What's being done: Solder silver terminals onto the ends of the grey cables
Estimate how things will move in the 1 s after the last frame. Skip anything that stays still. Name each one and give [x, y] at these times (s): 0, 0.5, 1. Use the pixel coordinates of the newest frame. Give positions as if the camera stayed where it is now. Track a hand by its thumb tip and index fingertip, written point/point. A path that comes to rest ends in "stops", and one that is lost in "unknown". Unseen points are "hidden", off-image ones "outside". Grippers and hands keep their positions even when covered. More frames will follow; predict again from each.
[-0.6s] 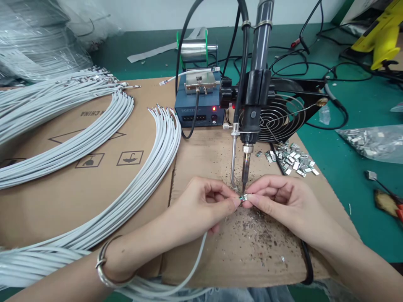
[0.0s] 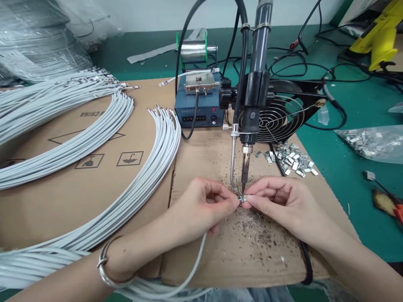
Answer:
grey cable: [200, 251] [205, 267] [266, 294]
small silver terminal: [244, 198] [252, 213] [285, 287]
left hand: [243, 202]/[237, 212] [253, 224]/[246, 231] outside
right hand: [245, 198]/[246, 199] [252, 212]/[254, 214] [287, 292]/[279, 279]

